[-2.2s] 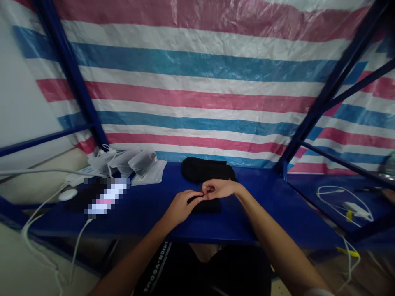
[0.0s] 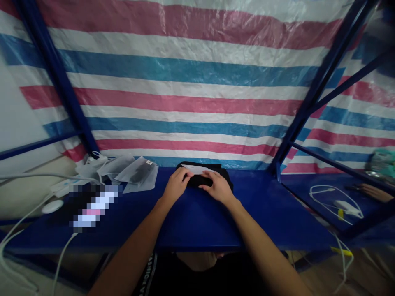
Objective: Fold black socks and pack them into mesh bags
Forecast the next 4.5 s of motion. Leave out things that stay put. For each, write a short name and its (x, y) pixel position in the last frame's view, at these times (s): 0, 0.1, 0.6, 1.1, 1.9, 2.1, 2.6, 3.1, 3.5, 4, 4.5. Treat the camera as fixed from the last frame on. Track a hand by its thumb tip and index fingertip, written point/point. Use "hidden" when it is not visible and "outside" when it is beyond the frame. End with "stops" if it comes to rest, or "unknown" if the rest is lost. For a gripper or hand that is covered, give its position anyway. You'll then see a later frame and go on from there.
black sock: (199, 182) (199, 179) (206, 181) (205, 181) (208, 176) (205, 176) (198, 179) (198, 182) (199, 189) (201, 193) (202, 192)
translucent mesh bag: (199, 170) (198, 166) (198, 170) (194, 173) (199, 168) (197, 173) (195, 180) (199, 183) (198, 190) (202, 195) (202, 194)
left hand: (188, 175)/(190, 176) (184, 172)/(186, 173) (193, 180)/(196, 175) (187, 179)/(192, 178) (204, 191)/(210, 181) (193, 174)/(188, 163) (196, 174)/(196, 172) (185, 168)/(189, 169) (196, 178)/(194, 175) (199, 183)/(200, 183) (198, 181)/(198, 182)
right hand: (201, 186)/(202, 172) (208, 181)/(210, 169) (209, 183)/(210, 170) (208, 185)/(208, 171) (210, 172)/(219, 174) (209, 174)/(217, 176) (205, 177)/(204, 184) (209, 177)/(213, 181) (202, 185)/(200, 175) (203, 184)/(199, 182) (206, 182)/(204, 182)

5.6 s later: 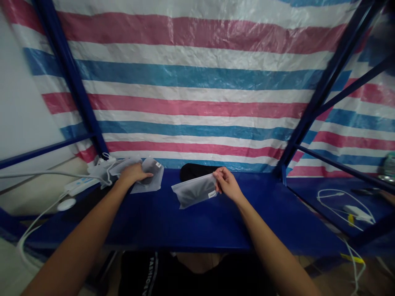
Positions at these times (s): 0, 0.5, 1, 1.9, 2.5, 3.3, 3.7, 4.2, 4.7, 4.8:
black sock: (196, 191) (149, 167) (145, 184) hidden hidden hidden hidden hidden hidden hidden
black sock: (199, 170) (199, 170) (199, 170) (199, 170) (199, 170) (207, 205) (203, 197) (201, 216) (204, 221) (206, 207)
translucent mesh bag: (195, 191) (147, 166) (145, 184) (153, 175) (151, 171) stops
left hand: (153, 174)/(141, 169) (136, 164)/(132, 159) (153, 171)/(148, 173) (152, 167)/(153, 167) (175, 173)/(180, 167) (183, 233)/(193, 227) (186, 188)/(187, 187) (191, 227)/(198, 217) (187, 234)/(197, 219) (196, 208)/(198, 197)
right hand: (214, 172)/(216, 174) (164, 148)/(166, 152) (155, 164)/(155, 163) (161, 193)/(156, 191) (173, 192)/(172, 190) (247, 228)/(235, 223) (221, 184)/(218, 184) (194, 196)/(199, 184) (188, 218)/(185, 195) (192, 208)/(188, 195)

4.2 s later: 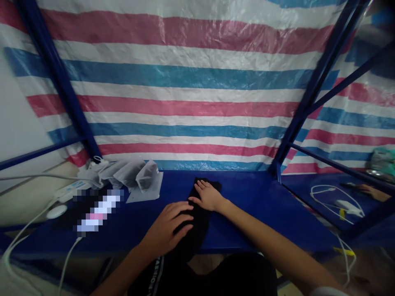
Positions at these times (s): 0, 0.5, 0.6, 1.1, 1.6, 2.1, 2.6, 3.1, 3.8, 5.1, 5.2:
black sock: (197, 219) (198, 224) (200, 209) (197, 200) (201, 183) (200, 186) (199, 187) (201, 191) (201, 187) (204, 186) (205, 185)
translucent mesh bag: (146, 194) (146, 194) (146, 194) (146, 194) (146, 194) (146, 194) (146, 194) (146, 194) (146, 194) (197, 178) (202, 177)
left hand: (187, 230)/(195, 220) (184, 237)/(194, 222) (192, 211)/(194, 199) (198, 190)/(194, 187) (194, 188)/(197, 186) (199, 193)/(195, 191) (196, 190)/(195, 188) (198, 193)/(199, 189) (199, 184)/(200, 182) (198, 190)/(197, 175) (195, 190)/(198, 181)
right hand: (190, 198)/(196, 185) (185, 221)/(181, 197) (189, 210)/(185, 197) (202, 191)/(203, 186) (211, 188)/(209, 187) (204, 192)/(205, 185) (202, 202)/(197, 193) (203, 189)/(205, 189) (201, 192)/(203, 188) (198, 194)/(199, 179) (201, 190)/(205, 177)

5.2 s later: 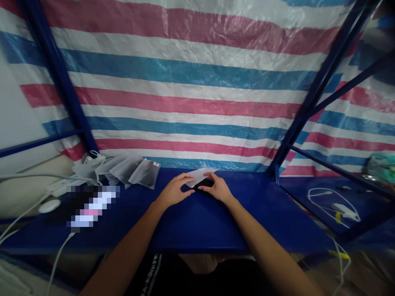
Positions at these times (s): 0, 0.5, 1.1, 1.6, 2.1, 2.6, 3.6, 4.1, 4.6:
black sock: (203, 183) (197, 189) (212, 177) (209, 181) (206, 182) (209, 182) (208, 179) (201, 184) (195, 187)
translucent mesh bag: (200, 175) (194, 173) (201, 172) (197, 176) (193, 174) (191, 167) (197, 172) (198, 190) (192, 185)
left hand: (193, 188)/(196, 179) (192, 181)/(196, 180) (188, 179)/(191, 176) (193, 183)/(195, 177) (181, 181)/(190, 178) (190, 187)/(203, 174) (202, 192)/(210, 182) (197, 179)/(196, 176) (193, 177)/(191, 176)
right hand: (199, 189)/(203, 176) (194, 195)/(193, 178) (214, 180)/(216, 171) (207, 185)/(208, 172) (205, 188)/(208, 169) (206, 177)/(215, 175) (209, 175)/(216, 176) (201, 182)/(211, 181) (197, 192)/(198, 191)

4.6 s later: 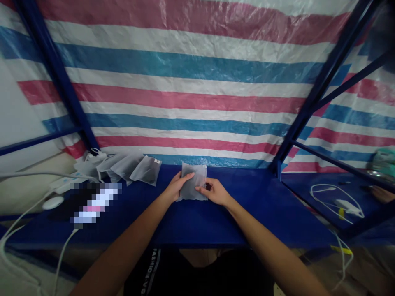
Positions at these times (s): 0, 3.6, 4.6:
translucent mesh bag: (193, 182) (147, 172) (147, 172)
right hand: (198, 188)/(199, 188) (203, 183)/(198, 179) (211, 174)/(214, 169)

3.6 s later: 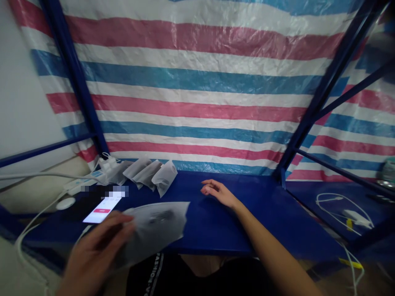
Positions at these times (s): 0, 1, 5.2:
right hand: (207, 188)/(202, 184) (215, 179)/(218, 175) (214, 181)/(215, 178)

